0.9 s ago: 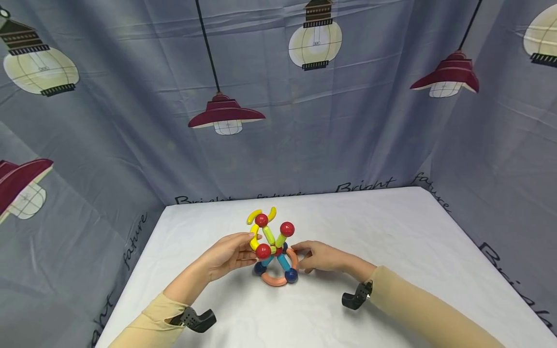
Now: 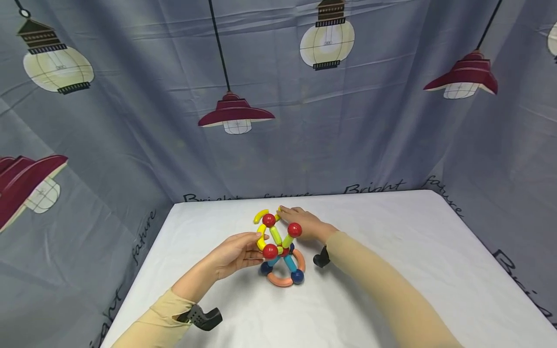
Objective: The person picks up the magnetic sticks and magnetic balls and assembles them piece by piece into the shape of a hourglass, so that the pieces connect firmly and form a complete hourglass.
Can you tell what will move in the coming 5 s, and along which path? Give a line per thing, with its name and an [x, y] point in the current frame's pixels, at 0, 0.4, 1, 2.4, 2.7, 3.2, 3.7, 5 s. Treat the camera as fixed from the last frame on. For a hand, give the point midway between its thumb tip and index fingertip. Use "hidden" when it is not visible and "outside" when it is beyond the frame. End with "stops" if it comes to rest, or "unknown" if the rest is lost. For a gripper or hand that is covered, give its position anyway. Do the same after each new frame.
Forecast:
yellow curved magnetic stick: [278, 214] [281, 214] [325, 222] [346, 261] [345, 261] [343, 263] [337, 247] [314, 221]
right hand: [287, 223] [287, 225] [333, 227] [352, 258] [349, 261] [348, 266] [338, 246] [316, 220]

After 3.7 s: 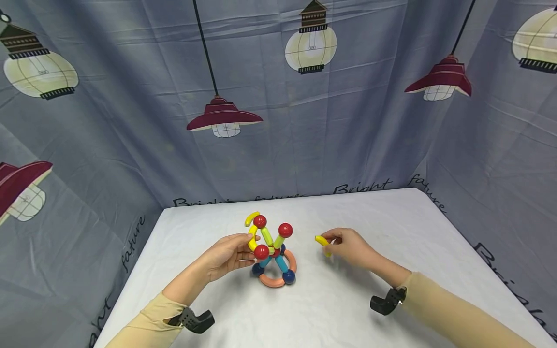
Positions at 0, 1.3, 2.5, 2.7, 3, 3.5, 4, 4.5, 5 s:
yellow curved magnetic stick: [326, 245] [302, 220] [286, 215] [282, 216] [279, 219] stops
left hand: [261, 241] [260, 241] [260, 241] [261, 241] [260, 241] [260, 240] [261, 240] [260, 235] [263, 221]
right hand: [328, 245] [305, 219] [289, 211] [285, 214] [282, 217] [281, 217] [280, 217] [281, 218] [288, 220]

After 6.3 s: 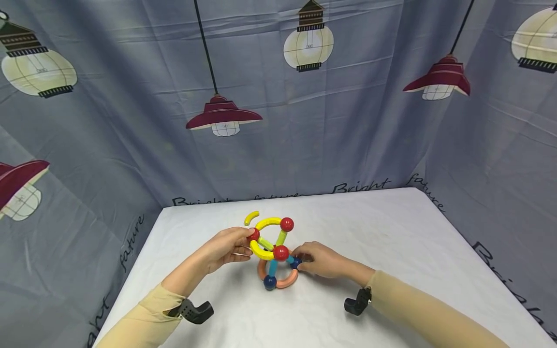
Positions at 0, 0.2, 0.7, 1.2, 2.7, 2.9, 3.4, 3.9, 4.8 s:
yellow curved magnetic stick: [251, 216] [251, 216] [251, 216] [251, 216] [279, 212] [297, 215] [324, 226] [322, 226] [337, 254]
right hand: [300, 264] [299, 258] [297, 247] [279, 223] [295, 217] [315, 218] [352, 233] [330, 224] [344, 254]

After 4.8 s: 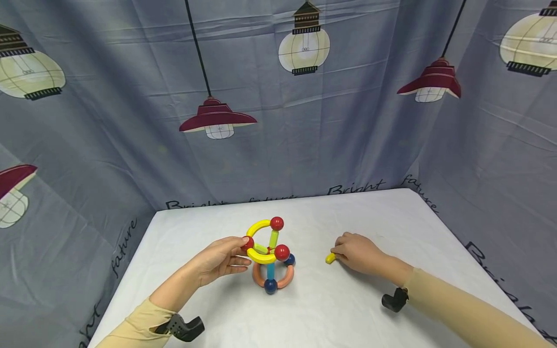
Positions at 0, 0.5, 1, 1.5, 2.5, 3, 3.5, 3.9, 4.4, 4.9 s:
yellow curved magnetic stick: [333, 256] [334, 259] [334, 260] [335, 257] [314, 237] [307, 241] [304, 242] [302, 243] [299, 241] [292, 238]
right hand: [340, 256] [339, 261] [340, 263] [339, 260] [317, 238] [311, 242] [307, 242] [306, 244] [302, 240] [296, 238]

